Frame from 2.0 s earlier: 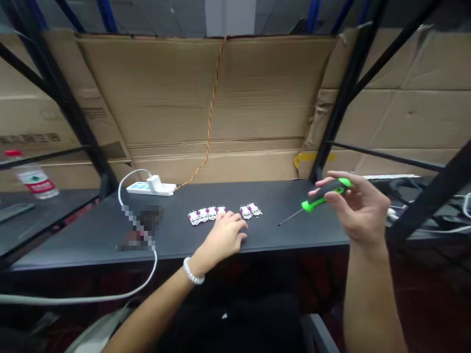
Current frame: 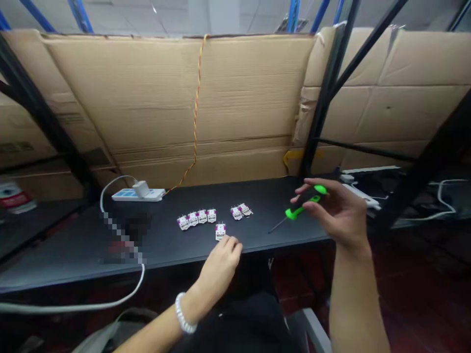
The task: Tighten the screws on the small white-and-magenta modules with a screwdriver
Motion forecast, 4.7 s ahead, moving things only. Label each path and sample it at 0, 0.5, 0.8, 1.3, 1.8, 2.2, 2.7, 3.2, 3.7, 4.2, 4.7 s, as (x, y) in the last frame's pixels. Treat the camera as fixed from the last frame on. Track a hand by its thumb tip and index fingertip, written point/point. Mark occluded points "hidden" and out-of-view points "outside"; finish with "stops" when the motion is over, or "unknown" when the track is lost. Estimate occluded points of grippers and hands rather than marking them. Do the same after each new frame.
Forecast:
green-and-black screwdriver: (298, 208) (298, 208) (297, 208) (291, 209) (286, 211) (284, 211) (284, 212) (279, 214) (277, 215) (278, 216) (273, 217)
left hand: (227, 254)/(242, 252) (222, 260)/(239, 254) (221, 243)/(227, 247) (221, 229)/(222, 235) (223, 233)/(224, 240) (224, 232)/(225, 240) (223, 232)/(224, 240) (225, 233)/(226, 240) stops
right hand: (300, 203)/(305, 183) (299, 203)/(306, 183) (298, 203)/(304, 183) (292, 205)/(296, 185) (285, 207)/(288, 187) (283, 208)/(285, 188) (282, 209)/(285, 188) (277, 211)/(278, 190) (274, 213)/(275, 192) (274, 214)/(274, 192) (268, 216)/(267, 194)

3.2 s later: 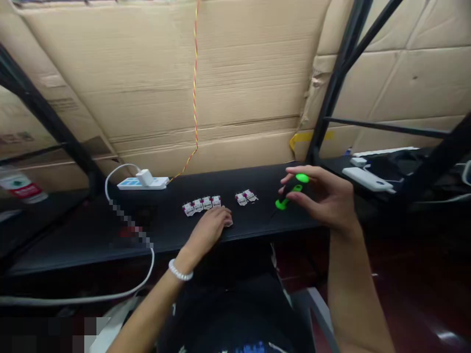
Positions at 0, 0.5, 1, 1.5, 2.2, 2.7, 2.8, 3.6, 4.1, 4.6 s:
green-and-black screwdriver: (286, 198) (285, 198) (286, 200) (280, 201) (261, 198) (249, 197) (248, 197) (247, 197) (246, 197) (228, 195)
right hand: (284, 195)/(286, 172) (282, 197)/(282, 174) (282, 198)/(282, 175) (275, 200)/(274, 177) (258, 194)/(259, 174) (247, 191)/(248, 174) (247, 191)/(248, 174) (246, 192)/(247, 175) (243, 194)/(246, 175) (230, 185)/(218, 168)

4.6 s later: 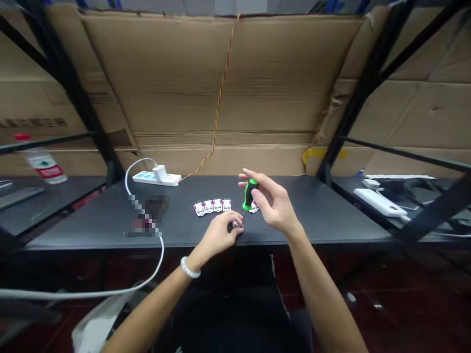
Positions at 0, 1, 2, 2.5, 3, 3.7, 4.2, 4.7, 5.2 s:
right hand: (251, 190)/(241, 173) (242, 193)/(242, 175) (247, 191)/(238, 173) (242, 195)/(241, 181) (244, 196)/(238, 178) (245, 198)/(242, 179) (250, 197)/(242, 177) stops

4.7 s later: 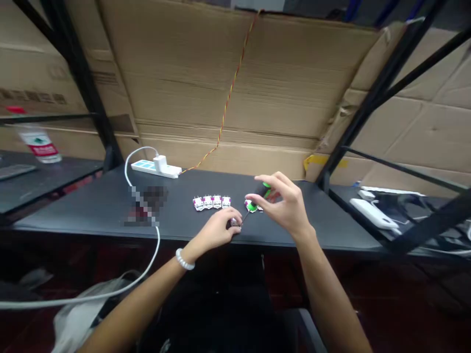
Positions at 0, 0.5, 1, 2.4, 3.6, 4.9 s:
green-and-black screwdriver: (256, 201) (253, 199) (254, 200) (331, 198) stops
white-and-magenta module: (235, 223) (235, 222) (236, 222) (236, 201) stops
white-and-magenta module: (249, 205) (249, 205) hidden (251, 215) hidden hidden
left hand: (239, 229)/(240, 229) (239, 229)/(241, 228) (239, 229)/(241, 228) (241, 220)/(244, 218) (250, 207)/(256, 211) (251, 214)/(258, 221)
right hand: (251, 196)/(252, 177) (254, 197)/(250, 174) (245, 193)/(249, 183) (341, 190)/(351, 180) (344, 189)/(354, 181) (340, 189)/(348, 181)

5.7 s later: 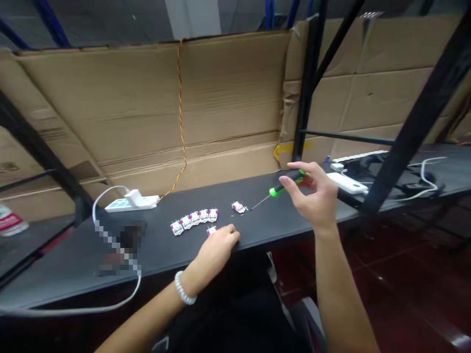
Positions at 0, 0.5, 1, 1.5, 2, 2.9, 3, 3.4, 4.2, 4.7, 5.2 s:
green-and-black screwdriver: (280, 188) (278, 191) (274, 192) (246, 216) (230, 228) (225, 230) (225, 230) (226, 229) (235, 221) (238, 220) (240, 217)
left hand: (226, 241)/(237, 246) (232, 243)/(238, 247) (230, 249)/(239, 251) (219, 227)/(218, 230) (211, 224)/(212, 226) (208, 224)/(209, 224) (208, 223)/(210, 225) (207, 223)/(209, 226) (213, 234)/(216, 239) (213, 238)/(217, 243) (212, 239)/(219, 241)
right hand: (281, 178)/(286, 168) (279, 179)/(284, 169) (276, 184)/(278, 170) (233, 223)/(229, 220) (216, 227)/(216, 230) (214, 227)/(215, 232) (214, 227)/(216, 231) (215, 224)/(217, 228) (222, 222)/(222, 224) (225, 222)/(224, 223) (227, 221)/(225, 220)

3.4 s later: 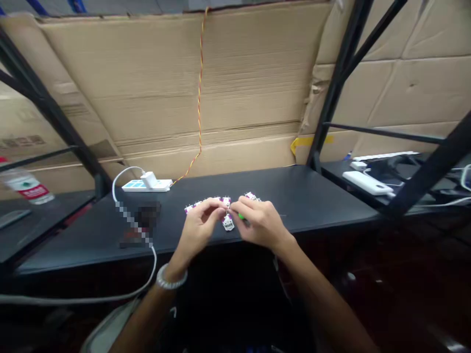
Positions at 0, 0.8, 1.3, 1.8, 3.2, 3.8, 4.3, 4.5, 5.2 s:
green-and-black screwdriver: (243, 217) (252, 210) (257, 209) (259, 206) (243, 198) (237, 201) (224, 199) stops
left hand: (225, 209)/(226, 212) (227, 221)/(230, 225) (226, 224)/(230, 229) (226, 225)/(231, 228) (226, 228)/(232, 229) (227, 230)/(233, 228) (227, 229)/(232, 229) stops
right hand: (232, 211)/(233, 215) (238, 210)/(238, 211) (243, 209)/(242, 210) (246, 208)/(243, 208) (243, 194)/(247, 175) (238, 198)/(240, 176) (227, 193)/(216, 173) (223, 195)/(212, 177) (220, 198)/(210, 182)

